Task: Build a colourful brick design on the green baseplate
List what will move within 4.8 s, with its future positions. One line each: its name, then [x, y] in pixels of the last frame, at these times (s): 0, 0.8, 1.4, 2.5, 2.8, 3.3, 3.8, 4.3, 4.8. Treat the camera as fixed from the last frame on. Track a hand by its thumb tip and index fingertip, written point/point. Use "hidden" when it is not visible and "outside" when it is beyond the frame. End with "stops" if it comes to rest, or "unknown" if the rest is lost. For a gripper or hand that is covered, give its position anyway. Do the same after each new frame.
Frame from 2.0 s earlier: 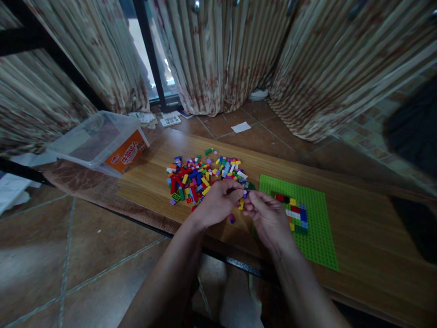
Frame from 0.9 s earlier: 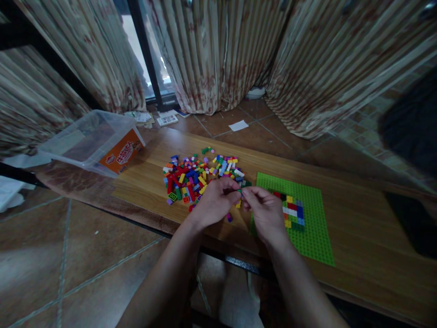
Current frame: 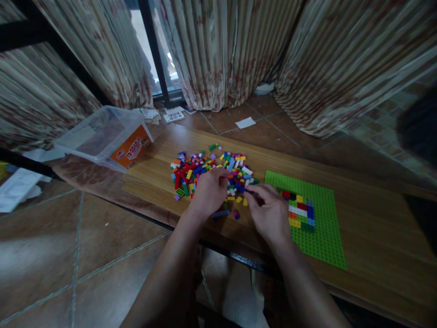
long light-blue brick: [221, 214] [223, 209] [227, 204] [243, 193] stops
left hand: [225, 179]/[233, 177] [220, 173]/[225, 171] [224, 174]/[227, 176] [222, 179]/[226, 183] [218, 181]/[227, 178] [226, 179]/[233, 179] [251, 190]/[248, 199] [218, 179]/[221, 182] [209, 176]/[214, 173]
right hand: [247, 193]/[243, 190] [230, 210]/[228, 212] [232, 206]/[231, 207] [248, 196]/[244, 193] [242, 210]/[234, 208] [242, 205]/[236, 204] [251, 193]/[248, 188] [241, 191]/[234, 190] [221, 202]/[216, 203]

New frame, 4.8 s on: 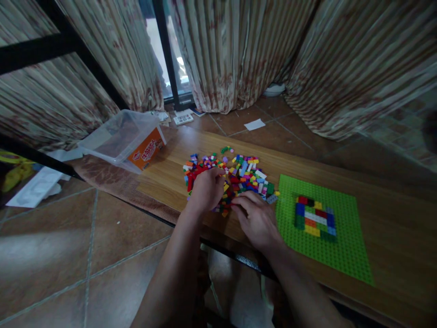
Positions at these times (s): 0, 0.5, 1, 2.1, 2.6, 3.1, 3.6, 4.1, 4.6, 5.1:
small lime-green brick: hidden hidden hidden hidden [256, 193] [259, 193] [296, 199] [330, 204] [322, 203] [320, 204]
left hand: [220, 178]/[225, 175] [230, 179]/[233, 178] [222, 174]/[226, 174] [227, 176]/[229, 176] [255, 196]/[255, 201] [257, 196]/[258, 199] [252, 186]/[251, 188] [255, 184]/[253, 185] [255, 183]/[254, 184] [258, 186]/[258, 189]
right hand: [233, 205]/[228, 206] [263, 198]/[253, 190] [248, 210]/[241, 208] [248, 202]/[243, 199] [259, 198]/[252, 187] [261, 197]/[255, 190] [328, 191]/[323, 182] [335, 205]/[328, 202] [327, 205]/[319, 202] [325, 205]/[318, 204]

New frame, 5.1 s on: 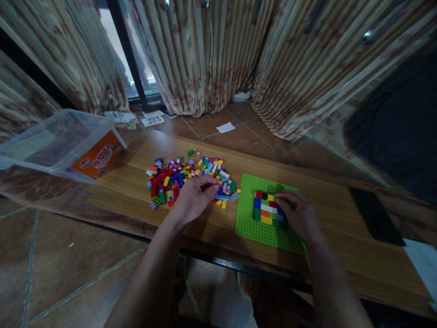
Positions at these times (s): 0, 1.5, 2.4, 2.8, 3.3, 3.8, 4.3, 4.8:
small orange brick: hidden [236, 194] [226, 202] [223, 205] hidden hidden hidden hidden
small pink brick: hidden [240, 196] hidden hidden [228, 225] [247, 234] hidden hidden
left hand: [220, 187]/[221, 190] [239, 196]/[236, 197] [218, 199]/[223, 198] [219, 206]/[224, 208] [222, 204]/[230, 206] [243, 237]/[251, 243] [236, 213]/[242, 215] [236, 211]/[242, 213]
right hand: [278, 198]/[274, 198] [242, 193]/[238, 194] [236, 188]/[234, 190] [235, 185]/[234, 185] [267, 188]/[266, 185] [291, 199]/[284, 196] [283, 198]/[274, 195] [285, 197]/[280, 188]

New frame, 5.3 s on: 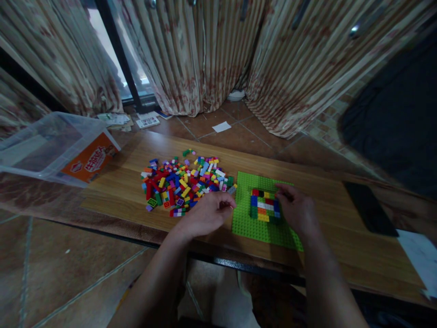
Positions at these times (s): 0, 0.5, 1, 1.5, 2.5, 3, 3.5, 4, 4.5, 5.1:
small orange brick: hidden hidden [234, 199] [236, 204] [276, 196] stops
left hand: [231, 210]/[237, 212] [231, 209]/[236, 210] [236, 201]/[238, 199] [238, 204]/[239, 202] [234, 197]/[237, 198] [232, 197]/[236, 199] [232, 198]/[235, 200] [214, 185]/[217, 185] [201, 182]/[205, 182] [186, 179]/[190, 177]
right hand: [278, 193]/[274, 186] [277, 194]/[274, 187] [242, 204]/[236, 199] [238, 207]/[233, 206] [279, 196]/[276, 195] [279, 197]/[276, 196] [278, 196]/[276, 197] [288, 189]/[286, 186] [228, 197]/[222, 193] [216, 201]/[212, 203]

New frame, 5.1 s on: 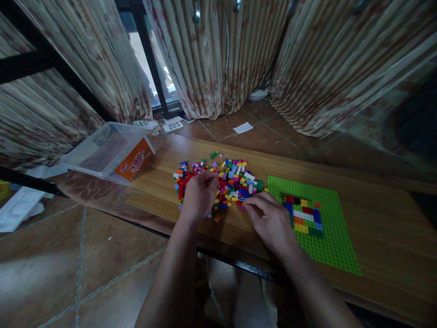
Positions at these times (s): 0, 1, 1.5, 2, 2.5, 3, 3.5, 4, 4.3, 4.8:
left hand: [217, 180]/[220, 179] [211, 175]/[212, 174] [246, 196]/[246, 199] [250, 192]/[247, 197] [249, 189]/[246, 194] [247, 189]/[246, 194] [246, 189]/[245, 196] [245, 189]/[245, 195] [245, 190]/[245, 194] [250, 193]/[250, 197]
right hand: [248, 204]/[243, 206] [221, 214]/[219, 217] [250, 198]/[247, 197] [266, 194]/[264, 192] [333, 202]/[329, 198] [317, 207]/[314, 208] [322, 207]/[320, 208] [319, 207]/[321, 210] [317, 206]/[317, 208] [316, 203]/[312, 199]

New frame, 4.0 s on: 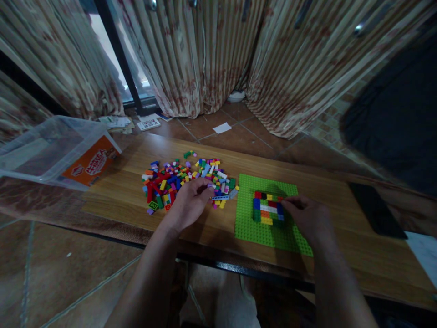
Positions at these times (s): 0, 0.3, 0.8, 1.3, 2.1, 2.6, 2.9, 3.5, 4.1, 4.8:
small lilac brick: [211, 186] [210, 186] [216, 189] [215, 188] [215, 189] [218, 190] [223, 191] [237, 194] [232, 195] [227, 195]
left hand: [215, 189]/[216, 195] [215, 189]/[216, 194] [220, 192]/[221, 196] [219, 192]/[221, 196] [218, 192]/[220, 197] [222, 194]/[224, 196] [228, 196]/[228, 201] [240, 198]/[241, 200] [234, 197]/[235, 203] [227, 198]/[229, 201]
right hand: [282, 201]/[284, 204] [281, 200]/[282, 202] [280, 198]/[277, 194] [279, 197]/[277, 195] [281, 195]/[279, 197] [281, 194]/[277, 197] [290, 191]/[286, 194] [240, 201]/[240, 199] [239, 198]/[236, 199] [235, 195]/[230, 195]

